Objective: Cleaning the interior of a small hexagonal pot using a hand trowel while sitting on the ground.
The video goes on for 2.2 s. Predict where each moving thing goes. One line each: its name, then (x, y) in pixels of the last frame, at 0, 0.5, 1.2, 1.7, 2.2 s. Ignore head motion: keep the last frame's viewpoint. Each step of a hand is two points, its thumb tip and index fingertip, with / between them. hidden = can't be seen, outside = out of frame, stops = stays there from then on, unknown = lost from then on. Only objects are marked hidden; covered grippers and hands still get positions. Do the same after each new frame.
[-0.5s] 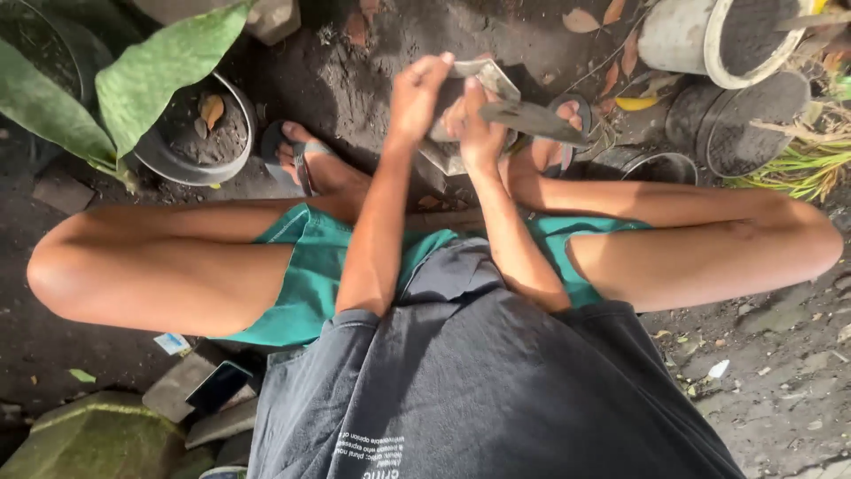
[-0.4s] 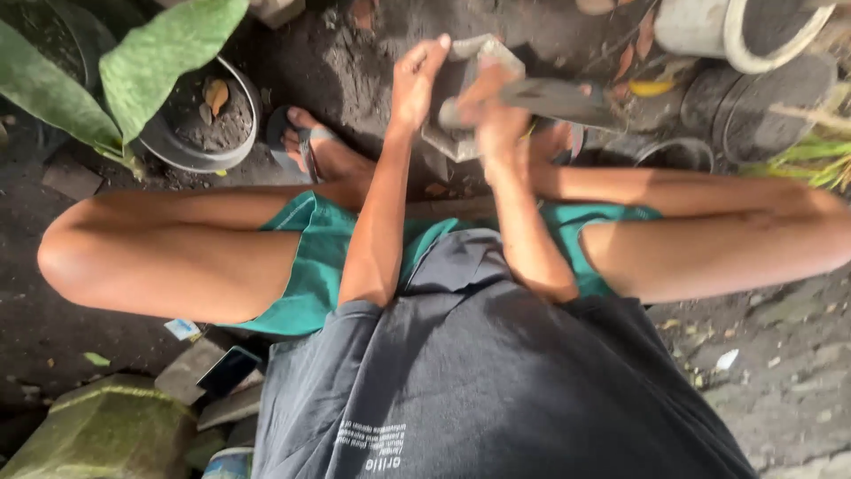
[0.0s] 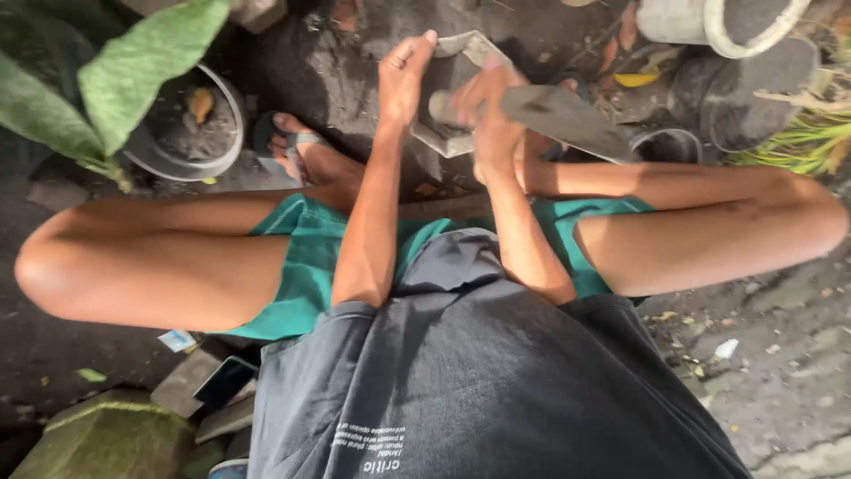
metal hand trowel: (548, 114) (564, 107) (578, 119) (571, 99) (578, 106)
right hand: (494, 68)/(476, 109) (517, 59)/(495, 82) (524, 55)/(498, 90) (532, 54)/(513, 80) (532, 60)/(513, 77)

